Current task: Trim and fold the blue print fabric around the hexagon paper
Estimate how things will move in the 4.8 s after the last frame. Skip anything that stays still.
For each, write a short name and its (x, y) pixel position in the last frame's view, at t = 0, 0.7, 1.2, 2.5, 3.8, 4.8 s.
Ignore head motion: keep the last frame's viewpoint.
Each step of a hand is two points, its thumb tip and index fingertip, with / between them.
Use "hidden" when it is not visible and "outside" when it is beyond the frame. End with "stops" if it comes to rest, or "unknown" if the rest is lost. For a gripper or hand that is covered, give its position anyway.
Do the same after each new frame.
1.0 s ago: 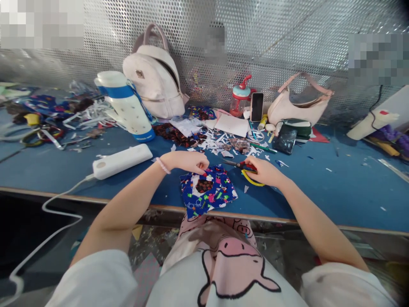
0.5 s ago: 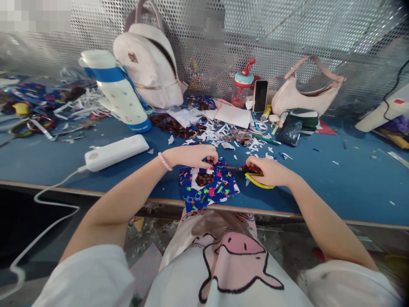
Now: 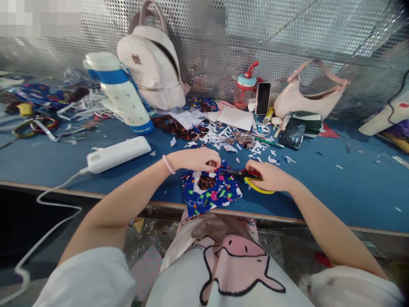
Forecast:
scissors with red and yellow handles: (250, 177) (241, 175) (239, 176) (242, 175) (238, 174) (236, 173)
right hand: (247, 180)/(248, 174) (238, 178)/(242, 173) (236, 178)/(240, 174) (239, 177)/(244, 173) (234, 176)/(240, 171) (235, 176)/(240, 171)

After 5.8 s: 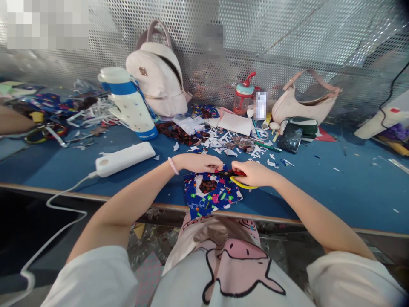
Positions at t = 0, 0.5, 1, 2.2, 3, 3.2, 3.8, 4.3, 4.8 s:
left hand: (217, 171)/(216, 174) (218, 171)/(215, 173) (217, 171)/(215, 174) (219, 171)/(216, 173) (220, 169)/(217, 170) (220, 169)/(216, 170) (220, 169)/(217, 171) (221, 167)/(219, 168) (222, 163)/(219, 164)
right hand: (235, 179)/(238, 175) (232, 179)/(236, 175) (230, 179)/(233, 175) (228, 180)/(229, 175) (227, 180)/(227, 174) stops

